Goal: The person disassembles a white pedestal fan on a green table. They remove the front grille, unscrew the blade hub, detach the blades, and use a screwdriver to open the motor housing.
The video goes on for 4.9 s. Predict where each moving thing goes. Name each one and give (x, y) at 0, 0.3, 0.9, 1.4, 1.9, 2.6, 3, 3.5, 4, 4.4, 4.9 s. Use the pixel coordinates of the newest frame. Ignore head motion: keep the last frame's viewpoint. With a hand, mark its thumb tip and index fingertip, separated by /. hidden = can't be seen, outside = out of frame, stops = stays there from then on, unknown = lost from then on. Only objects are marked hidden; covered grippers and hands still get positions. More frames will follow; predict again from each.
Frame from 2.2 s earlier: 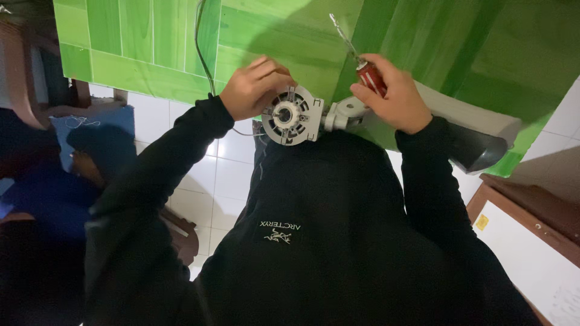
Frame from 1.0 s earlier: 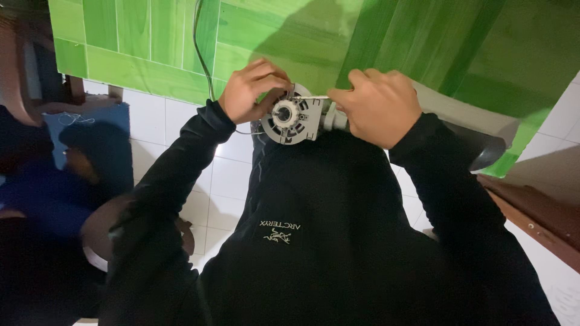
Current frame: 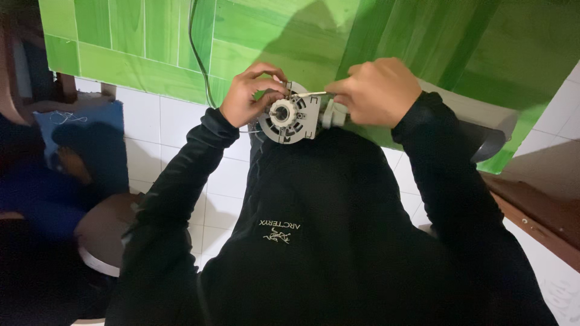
red-handled screwdriver: (330, 92) (331, 92) (354, 93) (362, 92) (364, 91) (377, 79) (377, 76) (336, 53) (329, 54) (333, 45) (333, 45)
left hand: (282, 97)/(287, 92) (284, 96)/(287, 87) (280, 95)/(294, 101) (283, 100)/(292, 98) (279, 101)/(296, 97) (282, 98)/(295, 98) (283, 95)/(294, 92) (270, 109)/(286, 93) (286, 138)/(286, 96) (294, 128)/(288, 93) (293, 125)/(289, 91)
right hand: (337, 98)/(332, 90) (338, 100)/(333, 89) (363, 102)/(356, 93) (368, 101)/(360, 89) (369, 101)/(362, 88) (377, 95)/(374, 69) (375, 94)/(373, 72) (344, 71)/(340, 52) (333, 66)/(334, 46) (307, 113)/(301, 99) (298, 121)/(298, 98)

